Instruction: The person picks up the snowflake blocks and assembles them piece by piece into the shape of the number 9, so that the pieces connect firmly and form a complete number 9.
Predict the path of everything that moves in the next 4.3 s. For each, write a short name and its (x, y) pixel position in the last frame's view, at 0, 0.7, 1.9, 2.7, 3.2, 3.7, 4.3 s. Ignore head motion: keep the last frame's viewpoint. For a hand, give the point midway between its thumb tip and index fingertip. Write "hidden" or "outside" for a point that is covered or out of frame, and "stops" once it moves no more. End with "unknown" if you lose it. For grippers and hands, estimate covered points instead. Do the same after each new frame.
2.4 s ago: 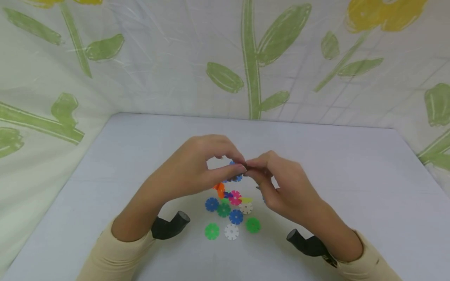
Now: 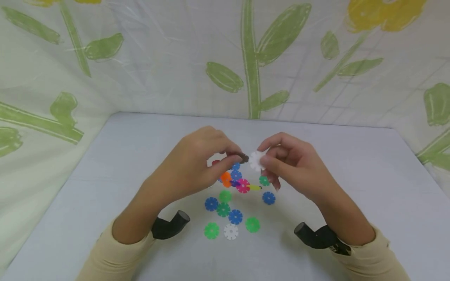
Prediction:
multicolored snowflake block chain: (226, 178) (238, 182) (237, 184) (211, 189) (218, 189) (212, 188) (223, 202)
white snowflake block: (257, 161) (257, 172) (245, 161) (233, 159) (228, 158) (233, 157) (244, 172)
white snowflake block: (231, 231) (231, 231) (231, 231) (231, 231) (230, 220) (263, 158) (258, 167)
left hand: (237, 162) (241, 167) (242, 171) (228, 166) (225, 167) (231, 167) (239, 184)
right hand: (258, 158) (258, 168) (259, 154) (227, 234) (231, 222) (257, 158) (258, 168)

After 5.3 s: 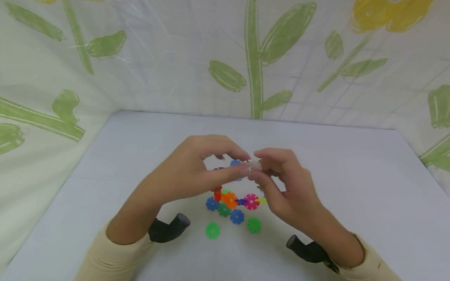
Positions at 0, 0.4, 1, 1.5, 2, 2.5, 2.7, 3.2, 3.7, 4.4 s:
multicolored snowflake block chain: (224, 197) (203, 194) (202, 194) (208, 191) (226, 183) (231, 180) (235, 178) (237, 171) (233, 169) hidden
white snowflake block: (254, 165) (225, 168) (222, 173) (225, 165) (239, 158) (247, 154) (250, 156) (250, 153) (248, 147) hidden
white snowflake block: hidden (206, 183) (206, 183) (228, 173) (256, 162) (260, 157) (262, 159) (262, 156) (259, 151) hidden
left hand: (244, 171) (219, 168) (216, 174) (218, 166) (230, 162) (239, 157) (240, 156) (240, 150) (239, 150) unknown
right hand: (251, 167) (240, 160) (204, 181) (212, 171) (252, 162) (258, 156) (258, 158) (257, 155) (254, 152) unknown

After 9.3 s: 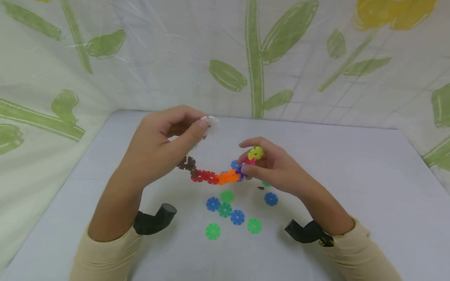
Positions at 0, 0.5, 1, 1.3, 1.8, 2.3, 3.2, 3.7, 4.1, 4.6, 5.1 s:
multicolored snowflake block chain: (210, 176) (196, 171) (199, 170) (199, 168) (206, 171) (226, 179) (239, 183) (234, 185) (247, 173) (252, 177) (253, 180)
white snowflake block: (210, 123) (208, 123) (214, 126) (217, 129) (224, 137) (245, 152) (253, 159) (214, 114) (231, 127) (240, 137) (242, 141)
teal green snowflake block: (266, 183) (266, 183) (266, 183) (268, 179) (266, 169) (261, 161) (265, 166) (232, 113) (252, 127) (260, 138) (260, 141)
left hand: (206, 126) (203, 123) (209, 127) (211, 130) (219, 138) (240, 153) (248, 160) (211, 115) (235, 127) (250, 141) (254, 142)
right hand: (238, 159) (249, 167) (262, 180) (263, 181) (260, 164) (260, 157) (260, 161) (271, 153) (279, 135) (270, 140) (266, 134)

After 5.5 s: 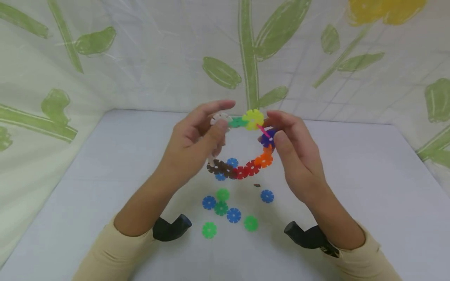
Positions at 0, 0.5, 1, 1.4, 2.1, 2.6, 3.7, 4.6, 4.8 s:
multicolored snowflake block chain: (240, 168) (236, 160) (251, 140) (241, 149) (224, 146) (222, 145) (241, 157) (230, 162) (224, 163)
white snowflake block: (221, 120) (210, 113) hidden hidden hidden hidden hidden hidden hidden
teal green snowflake block: (238, 123) (222, 111) (231, 104) hidden hidden hidden hidden hidden hidden
blue snowflake block: (266, 196) (266, 196) (266, 196) (266, 196) (266, 196) (263, 197) (260, 159) (251, 163) (242, 164)
left hand: (227, 118) (210, 105) (241, 143) (236, 144) (226, 148) (220, 145) (244, 158) (245, 167) (236, 168)
right hand: (265, 126) (248, 138) (251, 137) (246, 143) (258, 174) (260, 196) (259, 156) (251, 158) (250, 156)

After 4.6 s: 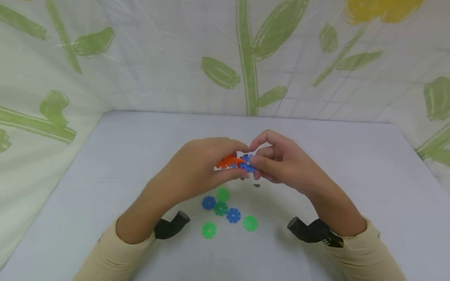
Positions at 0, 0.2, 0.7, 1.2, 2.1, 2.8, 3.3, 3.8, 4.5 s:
multicolored snowflake block chain: (229, 162) (223, 163) (210, 161) (209, 162) (212, 169) (212, 164) (214, 166) (211, 167) (215, 160)
teal green snowflake block: hidden hidden hidden (174, 188) (178, 191) hidden hidden (182, 186) (195, 178)
blue snowflake block: (248, 162) (239, 163) (224, 161) (222, 158) (225, 161) (225, 162) (221, 163) hidden hidden
blue snowflake block: (233, 215) (233, 215) (233, 215) (237, 176) (242, 159) (240, 161) (235, 159) (220, 148) (223, 141)
left hand: (244, 167) (235, 168) (225, 165) (223, 165) (228, 169) (228, 171) (233, 168) (218, 152) (218, 144)
right hand: (249, 157) (249, 156) (230, 214) (239, 180) (248, 160) (244, 164) (241, 162) (242, 188) (246, 227)

